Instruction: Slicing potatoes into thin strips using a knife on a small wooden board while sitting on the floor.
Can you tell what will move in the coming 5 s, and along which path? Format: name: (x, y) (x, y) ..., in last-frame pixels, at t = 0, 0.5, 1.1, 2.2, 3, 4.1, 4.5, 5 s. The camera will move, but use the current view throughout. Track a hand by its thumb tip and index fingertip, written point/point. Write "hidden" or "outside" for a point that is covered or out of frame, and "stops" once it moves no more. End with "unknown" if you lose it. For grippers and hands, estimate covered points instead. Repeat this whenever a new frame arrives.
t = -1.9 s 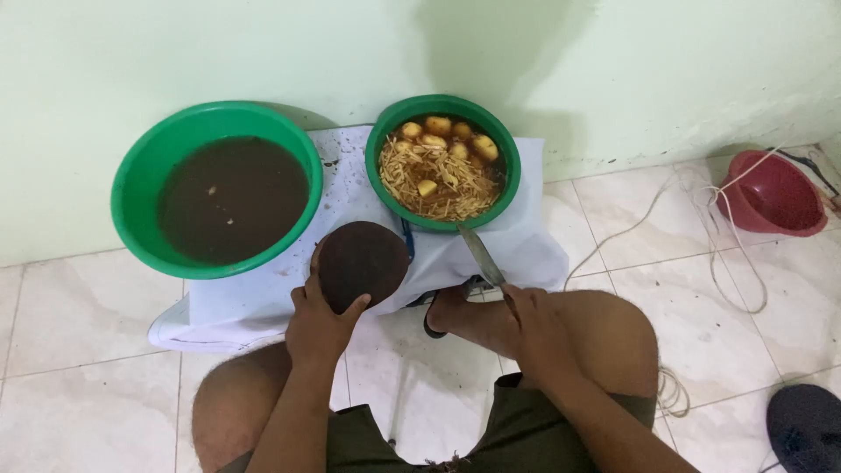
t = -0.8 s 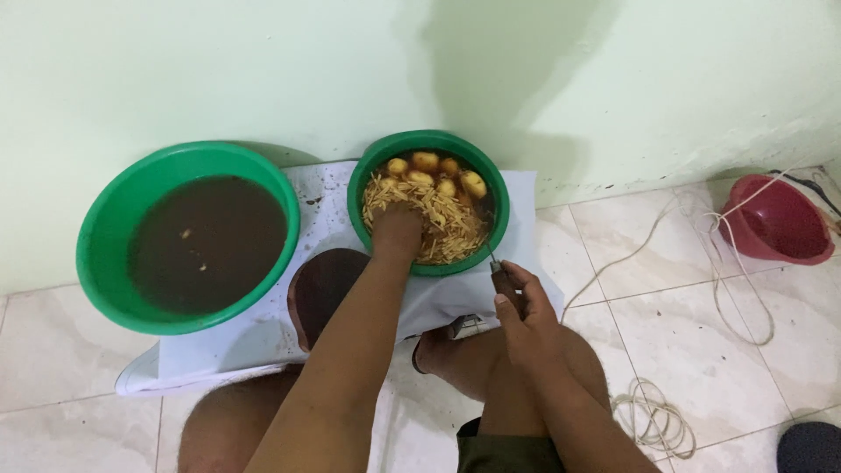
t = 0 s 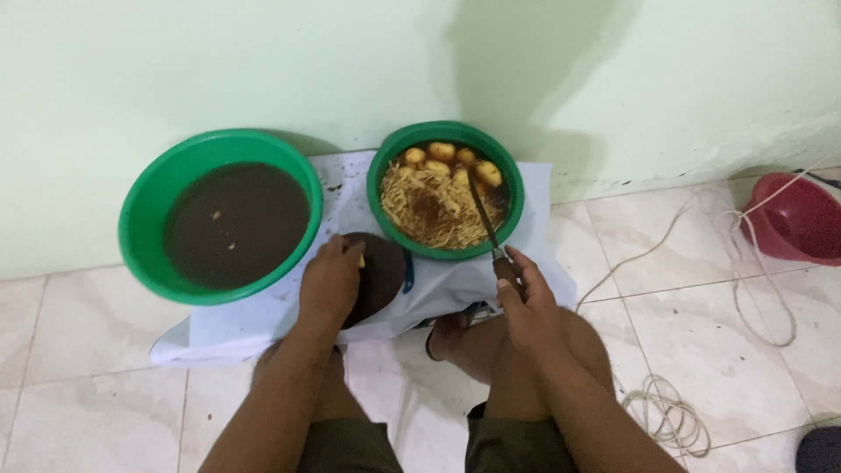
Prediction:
kitchen knife with dark handle: (491, 236) (459, 310) (405, 283) (372, 290) (374, 295) (368, 293) stops
peeled potato chunk: (360, 261) (350, 285) (356, 282) (363, 273) (361, 275) (359, 278) stops
left hand: (351, 268)/(358, 246) (356, 288)/(345, 274) (363, 284)/(356, 268) (359, 282)/(353, 271) (355, 283)/(350, 272) (351, 285)/(347, 275) stops
right hand: (504, 281)/(508, 249) (454, 313)/(445, 302) (412, 315)/(406, 292) (390, 332)/(379, 299) (390, 337)/(381, 302) (381, 336)/(372, 300) (387, 334)/(380, 299) (384, 336)/(372, 299)

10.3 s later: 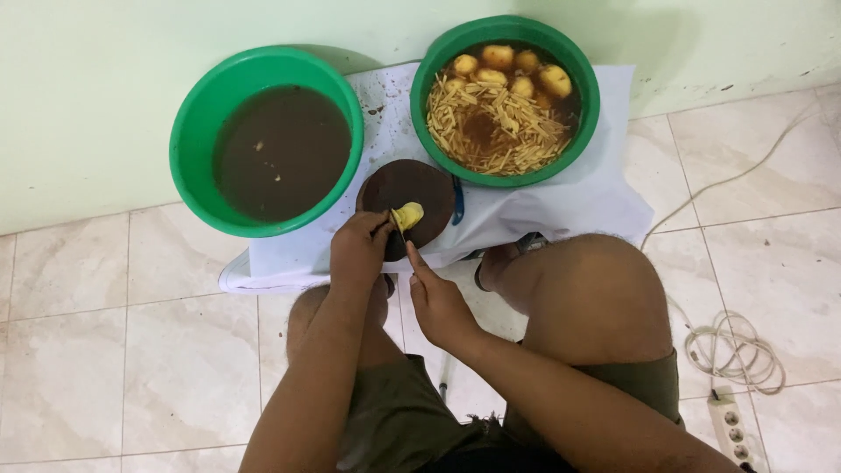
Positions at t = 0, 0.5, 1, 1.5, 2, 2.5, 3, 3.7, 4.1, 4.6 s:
kitchen knife with dark handle: (403, 236) (405, 234) (408, 237) (409, 236) (402, 240) (403, 239) (405, 239) (419, 235) (412, 239) (405, 256)
thin potato slice: hidden hidden hidden hidden hidden hidden hidden (389, 216) (383, 235) (386, 231)
left hand: (389, 224)/(387, 217) (387, 225)/(387, 218) (388, 225)/(388, 221) (390, 226)/(390, 223) (387, 228)/(389, 225) (380, 233)/(379, 227) (384, 229)/(395, 206) (388, 231)/(381, 217) (371, 239)/(363, 231) (381, 240)/(377, 224)
right hand: (418, 280)/(412, 244) (421, 279)/(414, 241) (425, 278)/(418, 243) (428, 276)/(417, 241) (420, 281)/(414, 246) (417, 277)/(411, 244) (420, 274)/(413, 241) (436, 263)/(427, 243) (432, 272)/(422, 251) (430, 298)/(418, 265)

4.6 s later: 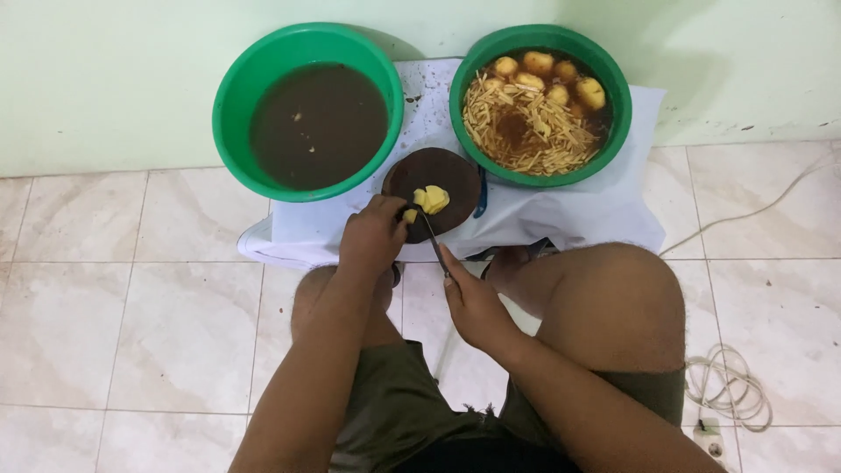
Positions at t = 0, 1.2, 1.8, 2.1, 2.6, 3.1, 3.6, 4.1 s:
kitchen knife with dark handle: (432, 238) (425, 229) (423, 227) (419, 227) stops
right hand: (453, 281)/(443, 249) (443, 273)/(432, 235) (438, 267)/(429, 233) (436, 266)/(426, 230) (435, 268)/(426, 233) (433, 264)/(426, 228) (430, 266)/(422, 231) (429, 264)/(419, 230)

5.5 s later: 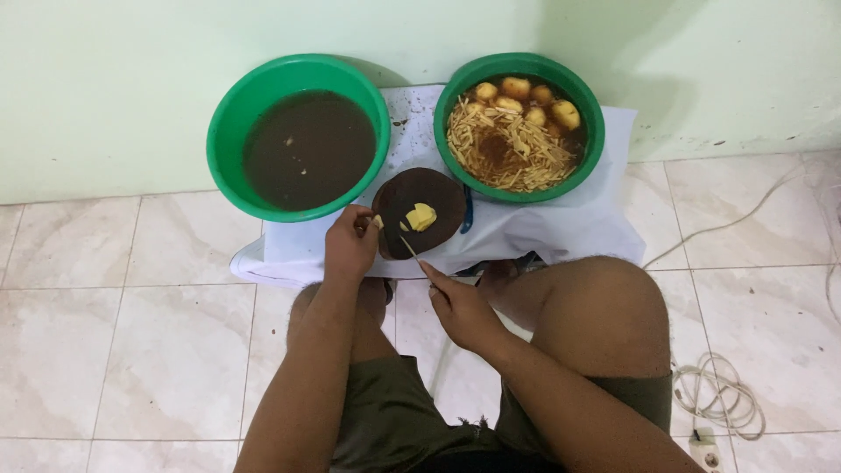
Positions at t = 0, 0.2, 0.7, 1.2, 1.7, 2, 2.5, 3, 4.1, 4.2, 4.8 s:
thin potato slice: (378, 222) (387, 227) (392, 228) stops
left hand: (373, 225)/(371, 217) (376, 225)/(379, 221) (386, 237)/(385, 229) stops
right hand: (435, 291)/(422, 262) (437, 281)/(427, 254) (431, 283)/(417, 255) (426, 275)/(415, 247) (424, 275)/(414, 245) (424, 279)/(413, 250) (421, 275)/(409, 247) (424, 277)/(412, 247) (419, 273)/(409, 245) stops

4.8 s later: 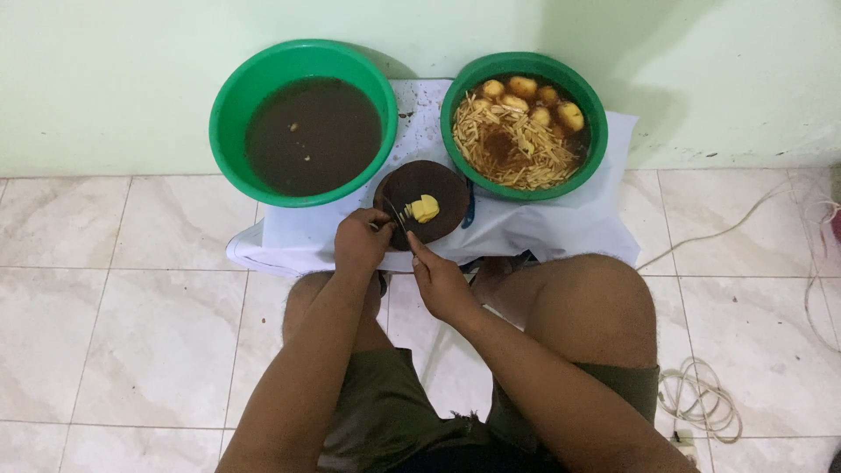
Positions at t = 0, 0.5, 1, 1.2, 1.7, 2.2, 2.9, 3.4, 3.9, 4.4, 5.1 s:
kitchen knife with dark handle: (403, 227) (412, 222) (417, 236) (415, 237) (418, 243) (421, 245) (429, 234) (429, 233) (417, 234) (415, 237) (409, 232)
thin potato slice: hidden hidden hidden hidden hidden (411, 201) (388, 196) (391, 221) (396, 219) stops
left hand: (385, 228)/(383, 222) (388, 213)/(388, 210) (398, 232)/(405, 219) (401, 221)/(406, 206) (406, 220)/(405, 197) (413, 210)/(417, 193) (385, 196)/(380, 190) (387, 222)/(384, 216) (398, 230)/(388, 215) stops
right hand: (419, 259)/(410, 231) (425, 257)/(418, 229) (430, 263)/(422, 244) (430, 266)/(423, 248) (432, 266)/(423, 249) (439, 273)/(430, 253) (445, 256)/(436, 242) (446, 256)/(437, 238) (437, 271)/(421, 240) (436, 274)/(420, 244) (429, 269)/(415, 240)

